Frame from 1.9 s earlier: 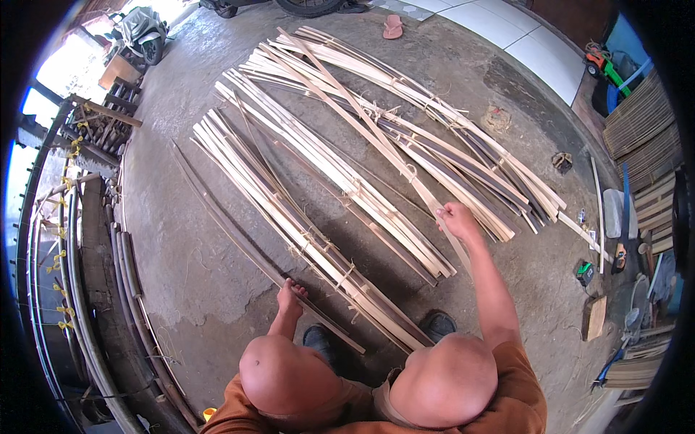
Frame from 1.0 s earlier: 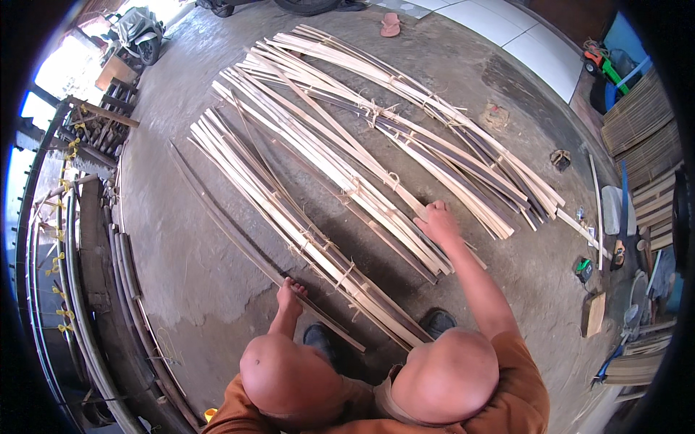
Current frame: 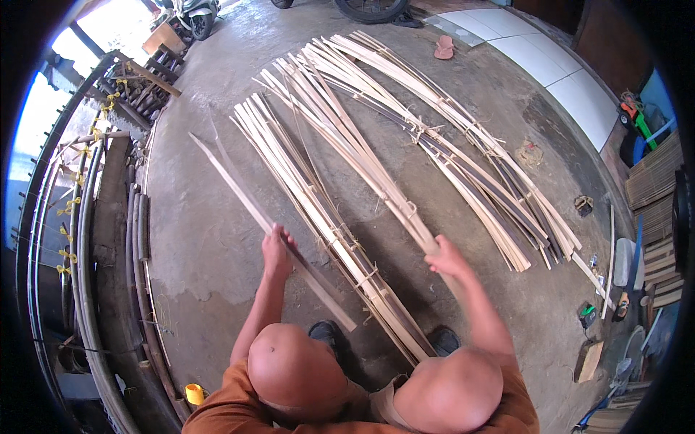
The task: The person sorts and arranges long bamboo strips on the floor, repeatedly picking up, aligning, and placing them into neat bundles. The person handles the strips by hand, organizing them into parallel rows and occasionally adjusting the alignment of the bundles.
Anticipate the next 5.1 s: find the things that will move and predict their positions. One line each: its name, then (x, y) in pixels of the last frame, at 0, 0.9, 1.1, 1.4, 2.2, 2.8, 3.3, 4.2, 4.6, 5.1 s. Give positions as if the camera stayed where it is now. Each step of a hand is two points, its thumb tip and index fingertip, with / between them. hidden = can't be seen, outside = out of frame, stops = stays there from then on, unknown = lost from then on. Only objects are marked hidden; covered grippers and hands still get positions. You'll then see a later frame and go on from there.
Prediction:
loosely tied bunch of pale bamboo strips: (367, 168) (369, 199) (384, 208) (423, 196) (618, 250) (612, 260) (585, 216) stops
bamboo bundle knotted at the middle: (421, 132) (421, 132) (421, 132) (421, 132) (421, 132) (421, 132) (421, 132) (383, 161) (410, 153) (410, 153)
thick bamboo bundle with two ties: (326, 226) (326, 226) (326, 226) (326, 226) (326, 226) (326, 226) (326, 226) (326, 226) (326, 226) (345, 246)
left hand: (275, 225)/(281, 230) (397, 242)/(412, 252) (348, 194)/(377, 204) (414, 174)/(429, 188) (536, 263)/(527, 262) (388, 201)/(387, 202) (370, 184)/(367, 185) (287, 201)/(286, 207) (323, 212)/(304, 220) (321, 213)/(327, 219)
right hand: (425, 259)/(434, 244) (430, 318)/(444, 292) (439, 330)/(451, 304) (462, 363)/(478, 338) (566, 374)/(572, 374) (578, 388)/(588, 382) (564, 326)/(585, 310) (436, 289)/(456, 273) (476, 274)/(507, 246) (410, 367)/(423, 340)

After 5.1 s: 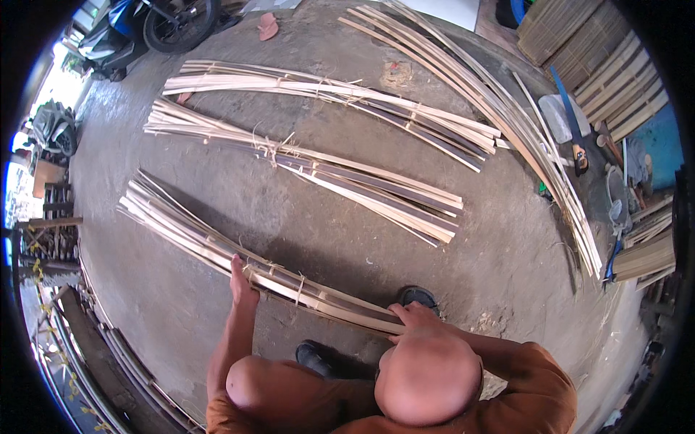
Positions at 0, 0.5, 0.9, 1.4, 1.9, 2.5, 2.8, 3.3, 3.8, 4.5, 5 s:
thick bamboo bundle with two ties: (266, 275) (221, 224) (232, 226) (225, 241) (229, 245) (226, 259) (233, 263) (226, 272) (228, 271) (231, 265) (231, 263)
left hand: (233, 256)/(244, 255) (180, 223)/(191, 225) (185, 275)/(201, 276) (205, 260)/(220, 260) (255, 244)/(269, 244) (273, 271)/(284, 268) (278, 285)/(281, 285) (272, 293)/(275, 293) (271, 296)/(275, 292) (275, 291)/(275, 292) (302, 296)/(276, 289)
right hand: (395, 339)/(392, 309) (357, 302)/(354, 261) (350, 284)/(352, 243) (338, 287)/(350, 260) (344, 303)/(338, 305) (330, 328)/(328, 306) (258, 261)/(252, 246) (256, 281)/(256, 277) (259, 280)/(253, 280) (254, 280)/(252, 275) (265, 272)/(264, 271)

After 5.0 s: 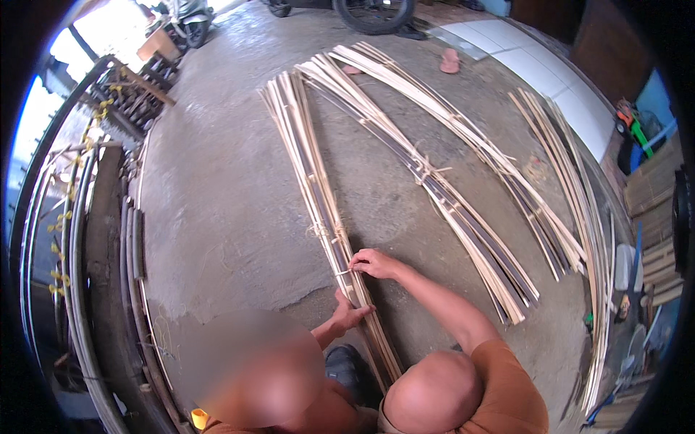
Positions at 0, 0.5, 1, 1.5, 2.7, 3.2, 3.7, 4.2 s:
thick bamboo bundle with two ties: (332, 241) (331, 239) (342, 239) (343, 242) (340, 239) (345, 226) (335, 227) (331, 229)
left hand: (372, 306)/(346, 287) (374, 307)/(346, 288) (380, 307)/(350, 289) (380, 307)/(346, 290) (381, 301)/(369, 289) stops
right hand: (354, 267)/(351, 266) (353, 267)/(353, 262) (356, 266)/(363, 265) (366, 264)/(375, 260) (358, 279)/(359, 280) (373, 248)/(373, 236) (356, 252)/(362, 251) (349, 255)/(351, 257)

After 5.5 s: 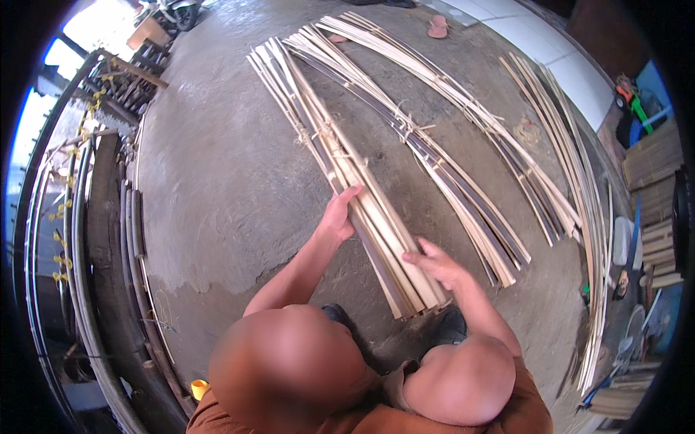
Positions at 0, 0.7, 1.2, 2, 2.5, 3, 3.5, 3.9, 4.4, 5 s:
thick bamboo bundle with two ties: (339, 152) (365, 165) stops
thin split bamboo strips: hidden (321, 183) (276, 190) (280, 207) (284, 208) (285, 202) (280, 191) (294, 196) stops
pair of pale bamboo strips: hidden hidden (339, 179) (307, 184) (300, 189) (303, 186) (316, 195) (314, 190) stops
left hand: (359, 185)/(362, 185) (340, 200)/(344, 210) (291, 211)/(302, 219) (296, 221)/(299, 227) (295, 229)/(307, 232) (301, 226)/(308, 223) (295, 218)/(301, 216) (305, 228)/(301, 225) (265, 247)/(260, 243) (332, 231)/(328, 223)
right hand: (404, 253)/(412, 240) (370, 286)/(376, 271) (390, 269)/(396, 257) (366, 274)/(365, 277) (365, 278)/(367, 286) (366, 277)/(367, 269) (367, 258)/(360, 252) (397, 253)/(393, 246) (407, 286)/(406, 281) (412, 289)/(418, 275)

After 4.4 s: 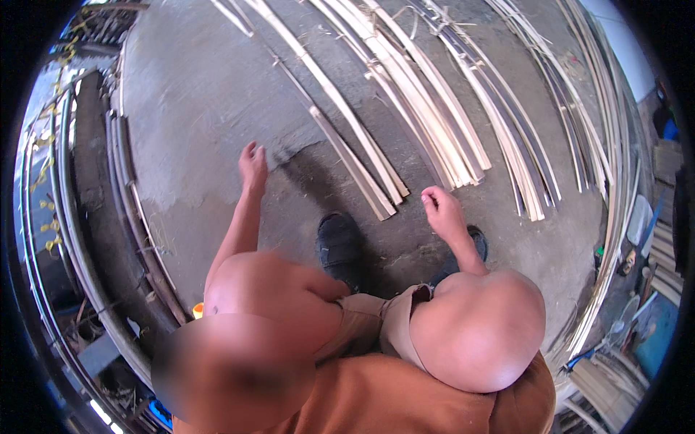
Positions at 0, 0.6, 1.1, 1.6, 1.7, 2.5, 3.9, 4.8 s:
thick bamboo bundle with two ties: (400, 63) (400, 63) (395, 54) (396, 55) (394, 50) (395, 54) (432, 62) (441, 61)
dark-backed bamboo strips: (372, 74) (367, 75) (334, 77) (334, 58) (334, 61) (356, 75) stops
left hand: (261, 148)/(254, 144) (341, 126)/(336, 117) (363, 113)/(363, 118) (373, 92)/(375, 99) (373, 95)/(374, 102) (403, 144)/(392, 114) (425, 151)/(430, 129) (394, 136)/(389, 120)
right hand: (426, 197)/(426, 190) (432, 201)/(440, 186) (440, 171)/(452, 154) (463, 165)/(462, 159) (461, 164)/(459, 156) (427, 176)/(430, 164) (486, 141)/(486, 129) (427, 174)/(440, 159)

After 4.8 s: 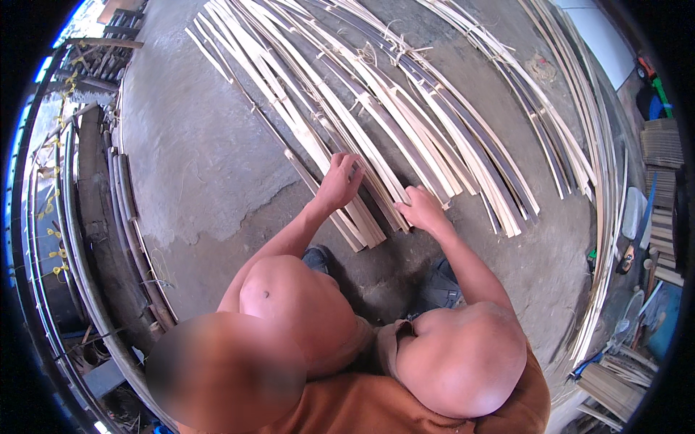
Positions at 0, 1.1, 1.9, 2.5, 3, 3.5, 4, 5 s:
thick bamboo bundle with two ties: (386, 98) (386, 98) (386, 98) (386, 98) (372, 94) (371, 111) (366, 114) (392, 123)
left hand: (363, 172)/(358, 157) (363, 154)/(369, 159) (371, 161)/(370, 159) (356, 140)/(365, 142) (357, 162)/(356, 162) (368, 146)/(360, 141) (371, 134)/(370, 134) (320, 195)/(298, 179)
right hand: (398, 205)/(411, 189) (408, 189)/(402, 185) (469, 169)/(469, 162) (410, 199)/(420, 191) (436, 167)/(451, 154) (429, 193)/(417, 191) (416, 172)/(402, 179) (419, 231)/(422, 232)

